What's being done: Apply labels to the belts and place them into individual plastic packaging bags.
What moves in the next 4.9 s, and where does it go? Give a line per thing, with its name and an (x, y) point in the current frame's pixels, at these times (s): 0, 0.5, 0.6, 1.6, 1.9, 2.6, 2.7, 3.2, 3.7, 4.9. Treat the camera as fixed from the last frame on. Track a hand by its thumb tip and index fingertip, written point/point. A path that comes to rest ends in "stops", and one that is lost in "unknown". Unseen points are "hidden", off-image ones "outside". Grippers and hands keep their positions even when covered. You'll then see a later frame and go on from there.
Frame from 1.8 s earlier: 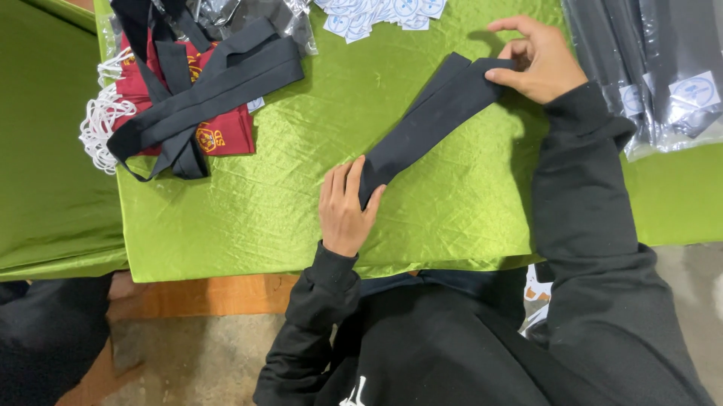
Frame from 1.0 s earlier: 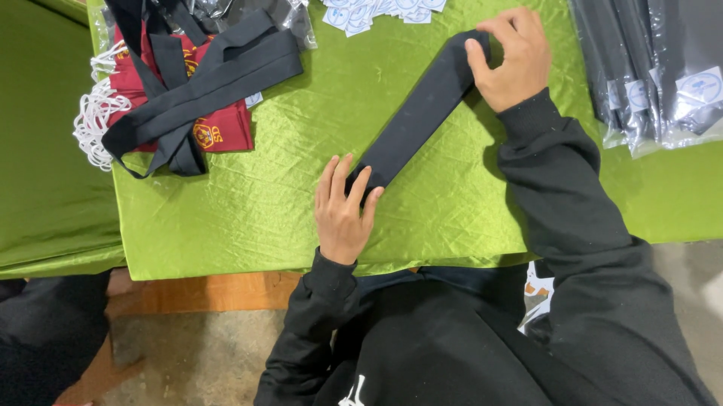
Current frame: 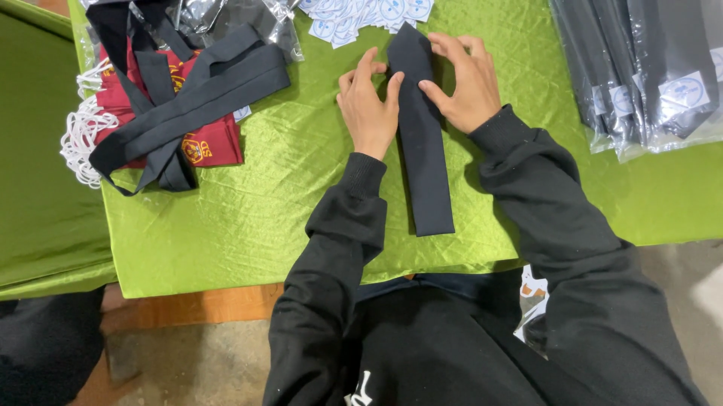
folded black necktie: (423, 131) (430, 129) (430, 127) (436, 118) (428, 118) stops
white label with blue logo: hidden hidden hidden hidden hidden hidden hidden (320, 29) (426, 62) (433, 70)
left hand: (397, 74)/(376, 51) (414, 79)/(387, 42) (417, 81)/(386, 42) (442, 221)/(441, 185) (423, 213)/(404, 167) (334, 36)/(318, 30) (323, 36)/(319, 37) (325, 36)/(318, 47) (413, 72)/(418, 63) (407, 72)/(394, 54)
right hand: (423, 80)/(431, 35) (434, 64)/(435, 63) (432, 65)/(444, 85) (432, 41)/(428, 48) (430, 43)/(425, 50) (471, 21)/(471, 8) (470, 21)/(470, 9) (469, 19)/(464, 11) (430, 65)/(433, 70) (446, 46)/(453, 60)

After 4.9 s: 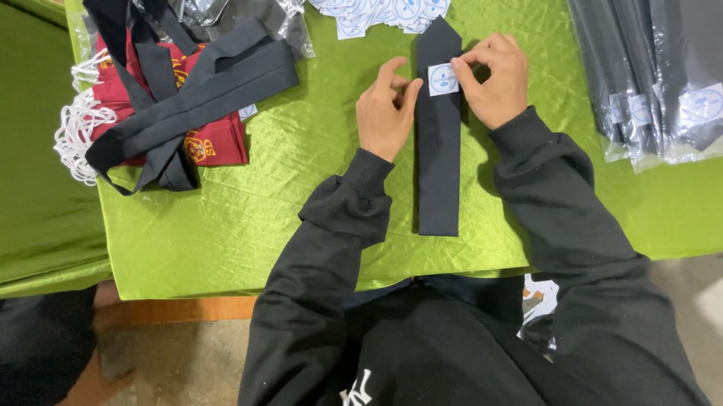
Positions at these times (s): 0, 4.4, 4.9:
white label with blue logo: (443, 79) (466, 83) (466, 83)
left hand: (416, 80)/(404, 62) (400, 58)/(387, 32) (398, 58)/(381, 35)

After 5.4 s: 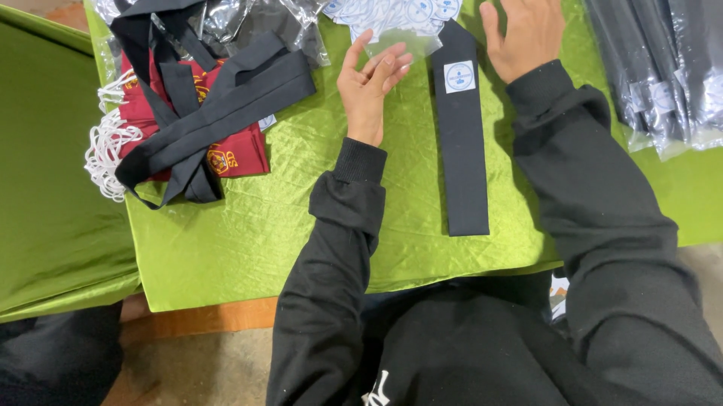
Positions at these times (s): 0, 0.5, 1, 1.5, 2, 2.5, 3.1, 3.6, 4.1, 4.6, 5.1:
folded black necktie: (462, 130) (462, 135) (455, 147) (449, 160) (450, 161) (449, 148) (447, 141) (447, 142) (449, 138) (445, 138) (442, 134)
white label with blue logo: (459, 77) (455, 84) (450, 102) (439, 116) (440, 117) (443, 104) (445, 96) (444, 96) (447, 90) (438, 88) (432, 82)
clear plastic sleeve bag: (403, 44) (403, 47) (397, 44) (400, 43) (397, 43) (407, 45) (408, 43) (411, 46) (420, 47) stops
left hand: (391, 56)/(370, 32) (386, 55)/(369, 30) (390, 58)/(366, 32) (393, 56)/(370, 33) (388, 56)/(366, 35) (407, 70)/(386, 37) (411, 79)/(393, 37) (400, 74)/(393, 49) (412, 88)/(409, 57) (415, 74)/(407, 92) (411, 59)/(413, 64)

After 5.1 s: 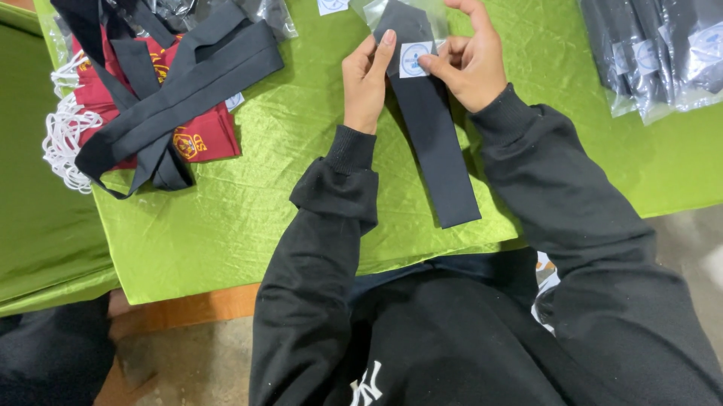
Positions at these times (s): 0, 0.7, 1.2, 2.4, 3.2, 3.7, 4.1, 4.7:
folded black necktie: (428, 116) (435, 110) (431, 111) (429, 117) (427, 100) (419, 74) (398, 49) (406, 39)
white label with blue logo: (416, 60) (417, 54) (422, 50) (411, 53) (411, 46) (396, 24) outside outside
clear plastic sleeve bag: (403, 25) (401, 20) (397, 21) (388, 22) (401, 33) (396, 38) (390, 39) (403, 39)
left hand: (392, 36)/(395, 41) (390, 30)/(401, 26) (385, 37)/(398, 38) (385, 40)/(385, 20) (408, 66)/(392, 37) (410, 78)/(386, 52) (404, 87)/(378, 61) (423, 97)/(393, 60)
right hand: (421, 57)/(442, 7) (419, 76)/(435, 49) (434, 59)/(435, 47) (419, 64)/(427, 52) (443, 104)/(465, 105) (449, 123)/(471, 112) (448, 142)/(464, 120) (450, 122)/(471, 121)

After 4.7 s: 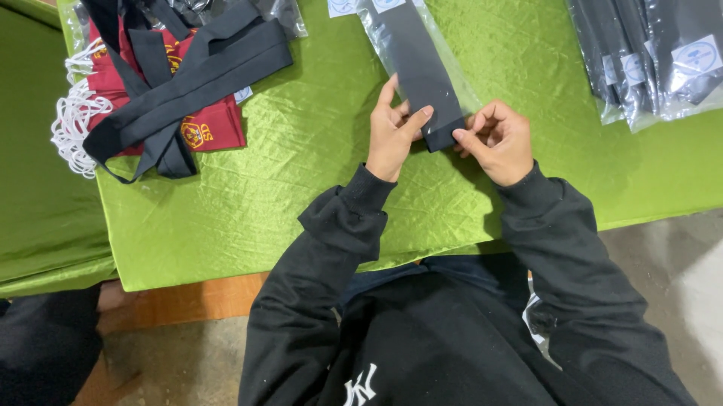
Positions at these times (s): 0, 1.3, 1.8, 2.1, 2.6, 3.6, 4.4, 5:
folded black necktie: (416, 52) (447, 89) (442, 89) (432, 95) (421, 96) (414, 95) (411, 97) (409, 106)
white label with blue logo: (387, 3) (492, 68) (494, 69) (481, 71) (465, 78) (460, 79) (461, 80) hidden
clear plastic sleeve bag: (413, 52) (456, 81) (450, 83) (438, 90) (426, 93) (421, 92) (422, 93) (418, 100)
left hand: (430, 107)/(402, 71) (356, 115)/(336, 85) (362, 112)/(338, 92) (339, 115)/(324, 93) (350, 115)/(341, 91) (377, 132)/(361, 94) (331, 146)/(350, 109) (298, 109)/(301, 93)
right hand: (455, 132)/(475, 132) (475, 110)/(478, 96) (500, 81)/(526, 45) (502, 80)/(519, 51) (476, 78)/(481, 52) (475, 63)/(476, 29) (441, 129)/(445, 64) (487, 60)/(506, 29)

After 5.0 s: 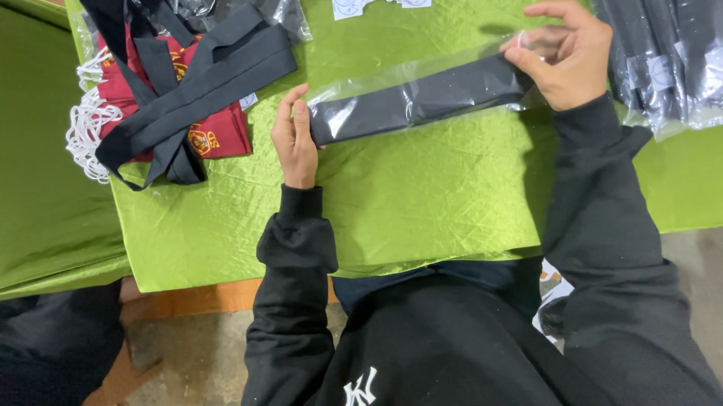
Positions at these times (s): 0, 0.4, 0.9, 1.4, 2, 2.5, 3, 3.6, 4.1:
folded black necktie: (418, 100) (417, 91) (416, 92) (412, 92) (421, 85) (421, 85) (421, 81) (413, 85) (412, 88)
clear plastic sleeve bag: (427, 94) (421, 85) (423, 86) (420, 86) (428, 81) (428, 81) (425, 76) (419, 86) (416, 88)
left hand: (303, 104)/(306, 87) (327, 102)/(304, 85) (392, 123)/(368, 87) (392, 117)/(369, 83) (384, 113)/(356, 72) (377, 116)/(354, 77) (360, 128)/(342, 80) (312, 103)/(300, 87) (354, 105)/(343, 82)
right hand: (503, 49)/(524, 15) (507, 43)/(517, 20) (453, 116)/(463, 47) (444, 100)/(459, 58) (442, 70)/(444, 30) (373, 113)/(357, 78) (499, 47)/(502, 6) (500, 37)/(516, 20) (471, 46)/(470, 31)

